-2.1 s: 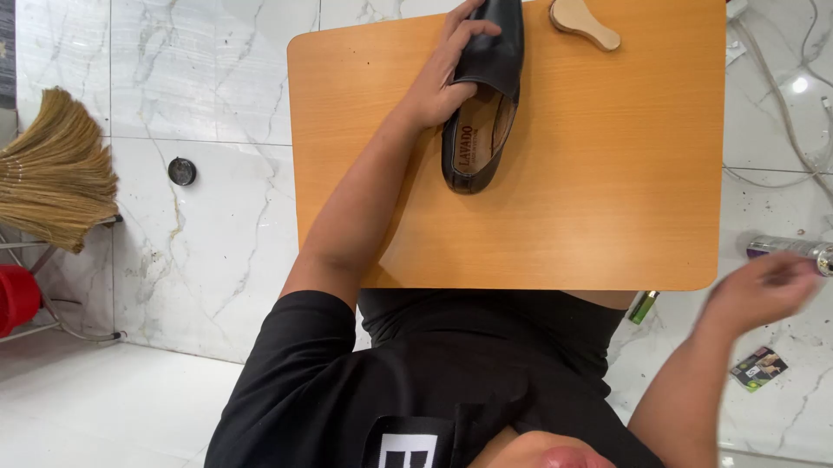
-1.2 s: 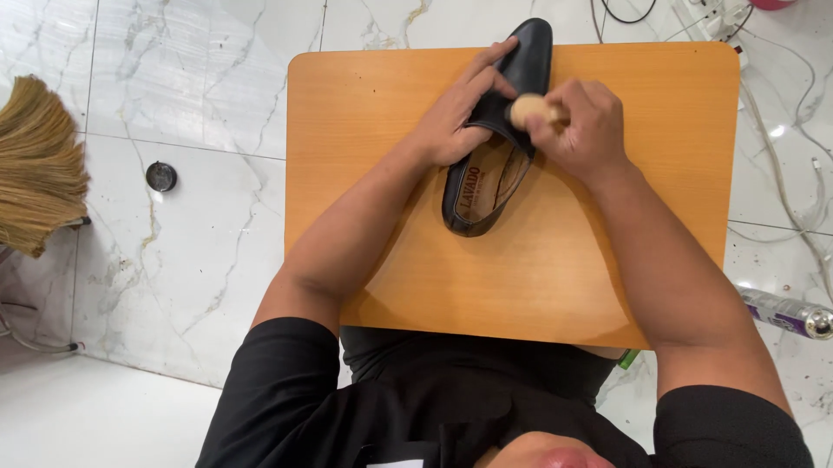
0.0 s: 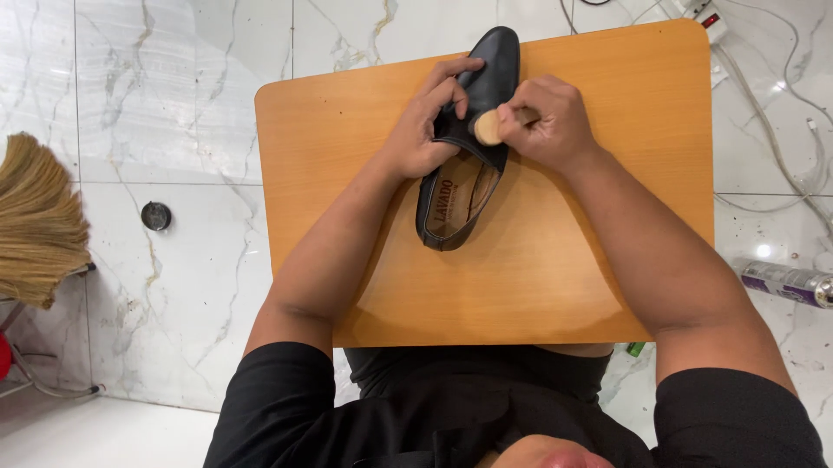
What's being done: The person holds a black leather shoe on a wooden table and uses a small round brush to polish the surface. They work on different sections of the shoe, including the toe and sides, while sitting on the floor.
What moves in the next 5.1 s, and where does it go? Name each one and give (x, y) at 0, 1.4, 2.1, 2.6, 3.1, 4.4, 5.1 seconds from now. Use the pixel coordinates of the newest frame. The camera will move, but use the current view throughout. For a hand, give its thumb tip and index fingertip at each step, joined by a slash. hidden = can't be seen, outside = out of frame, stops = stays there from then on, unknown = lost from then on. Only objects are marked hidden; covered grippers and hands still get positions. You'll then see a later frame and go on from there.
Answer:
small round wooden brush: (504, 122) (517, 89) (499, 112) (531, 60) (510, 113) (507, 110) (498, 128)
left hand: (457, 140)/(452, 123) (455, 140)/(452, 121) (456, 141)/(453, 121) (458, 140)/(449, 123) (457, 145)/(457, 110) (463, 148)/(460, 100) (462, 145)/(461, 102)
right hand: (505, 110)/(515, 119) (518, 67)/(531, 88) (498, 102)/(512, 110) (532, 46)/(550, 61) (501, 99)/(528, 107) (494, 100)/(520, 103) (487, 123)/(505, 118)

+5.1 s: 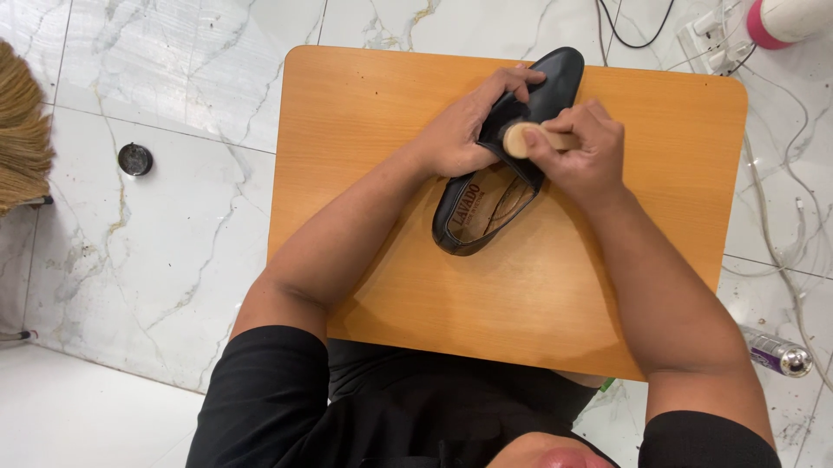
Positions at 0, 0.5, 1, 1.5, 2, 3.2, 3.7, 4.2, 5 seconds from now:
small round wooden brush: (538, 140) (558, 120) (555, 130) (536, 151) (567, 124) (538, 145) (534, 155) (549, 132) (526, 160)
left hand: (506, 149)/(519, 106) (502, 152)/(521, 108) (506, 151)/(521, 108) (497, 154)/(535, 84) (502, 152)/(520, 108) (499, 154)/(519, 112) (493, 157)/(517, 123) (499, 155)/(524, 120) (489, 158)/(521, 117)
right hand: (527, 133)/(547, 132) (548, 108)/(569, 117) (560, 110)/(571, 126) (530, 135)/(548, 149) (563, 110)/(580, 119) (536, 132)/(552, 137) (525, 139)/(544, 150) (543, 118)/(560, 125) (515, 144)/(536, 154)

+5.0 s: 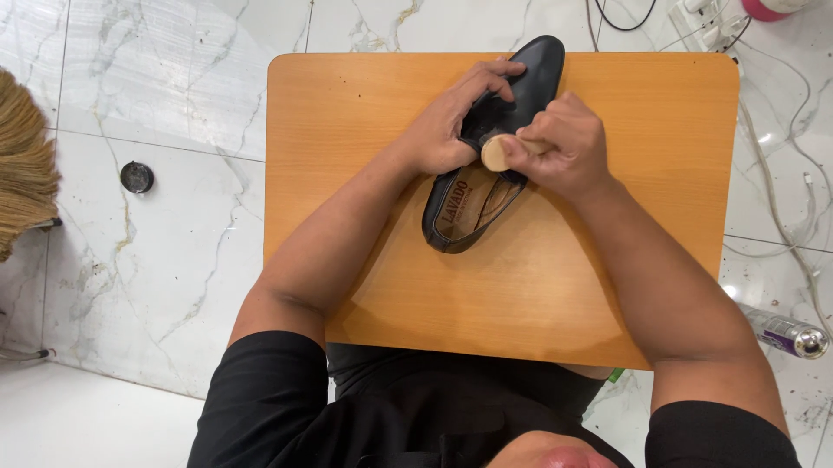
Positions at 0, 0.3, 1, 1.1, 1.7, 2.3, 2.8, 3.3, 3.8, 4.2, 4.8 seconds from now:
small round wooden brush: (514, 151) (521, 137) (529, 130) (522, 141) (522, 139) (534, 122) (518, 147) (539, 118) (512, 154) (521, 140) (519, 144)
left hand: (475, 151)/(503, 108) (484, 149)/(505, 107) (483, 147)/(505, 107) (485, 146)/(504, 107) (486, 147)/(505, 108) (491, 142)/(505, 108) (483, 146)/(503, 109) (491, 142)/(505, 108) (479, 151)/(502, 109) (489, 144)/(502, 109) (494, 144)/(503, 113)
right hand: (502, 135)/(524, 144) (515, 119)/(535, 133) (522, 115)/(539, 124) (515, 125)/(535, 133) (514, 126)/(539, 137) (527, 106)/(547, 116) (508, 134)/(528, 139) (533, 100)/(551, 111) (499, 141)/(522, 147) (514, 125)/(532, 135) (508, 133)/(527, 140)

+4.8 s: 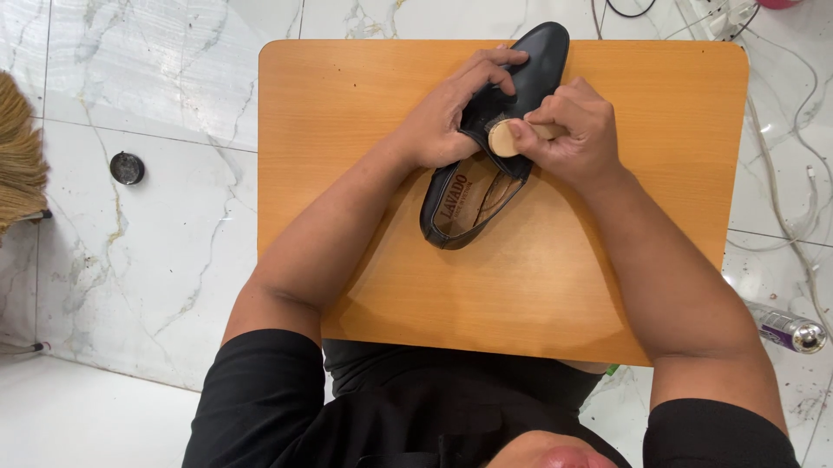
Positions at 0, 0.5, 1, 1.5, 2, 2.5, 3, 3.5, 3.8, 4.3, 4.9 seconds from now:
small round wooden brush: (522, 134) (535, 116) (536, 112) (531, 113) (525, 113) (524, 104) stops
right hand: (510, 122)/(531, 129) (526, 100)/(552, 110) (528, 97)/(573, 107) (509, 112)/(514, 97) (502, 117)/(503, 89) (507, 109)/(512, 93) (506, 106)/(505, 69) (505, 113)/(527, 97) (504, 112)/(512, 61) (501, 112)/(509, 107) (506, 106)/(507, 100)

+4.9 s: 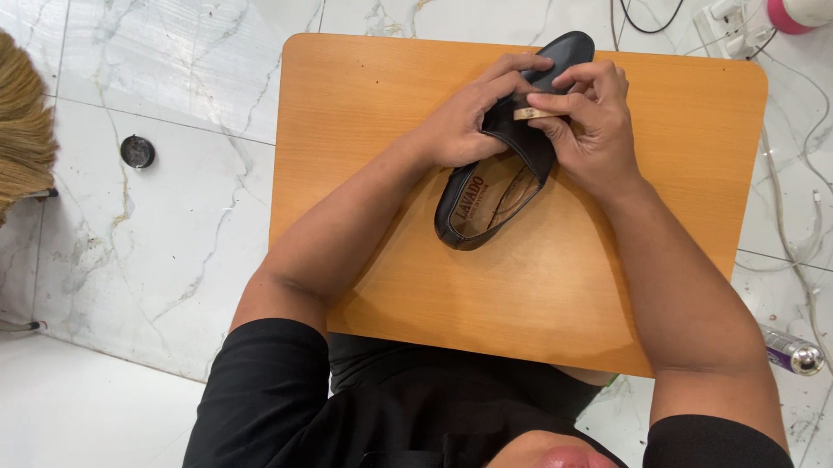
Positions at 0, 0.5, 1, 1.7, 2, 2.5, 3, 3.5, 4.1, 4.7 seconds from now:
small round wooden brush: (543, 110) (546, 110) (553, 103) (556, 107) (556, 102) (547, 97) (589, 88) (593, 79) (590, 81) (588, 85)
left hand: (510, 143)/(531, 110) (507, 143)/(546, 102) (509, 138)/(558, 73) (512, 142)/(555, 99) (511, 144)/(556, 92) (506, 145)/(547, 65) (504, 142)/(558, 95) (507, 145)/(546, 110) stops
right hand: (528, 113)/(530, 107) (531, 110)/(529, 88) (544, 110)/(571, 87) outside (554, 83)/(571, 77) (545, 85)/(542, 78) (617, 52)/(609, 57) (609, 53)/(598, 68) (606, 56)/(594, 75) (614, 59)/(614, 55)

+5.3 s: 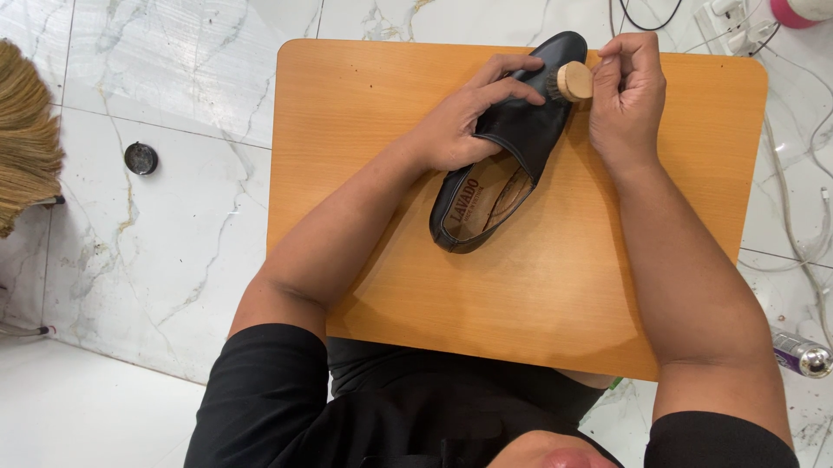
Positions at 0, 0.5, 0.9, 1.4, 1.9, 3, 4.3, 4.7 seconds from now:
right hand: (607, 55)/(602, 54) (606, 54)/(605, 54) (605, 54)/(604, 54) (606, 53)/(601, 55) (606, 56)/(596, 53) (608, 53)/(597, 47) (605, 55)/(593, 55) (602, 58)/(589, 66)

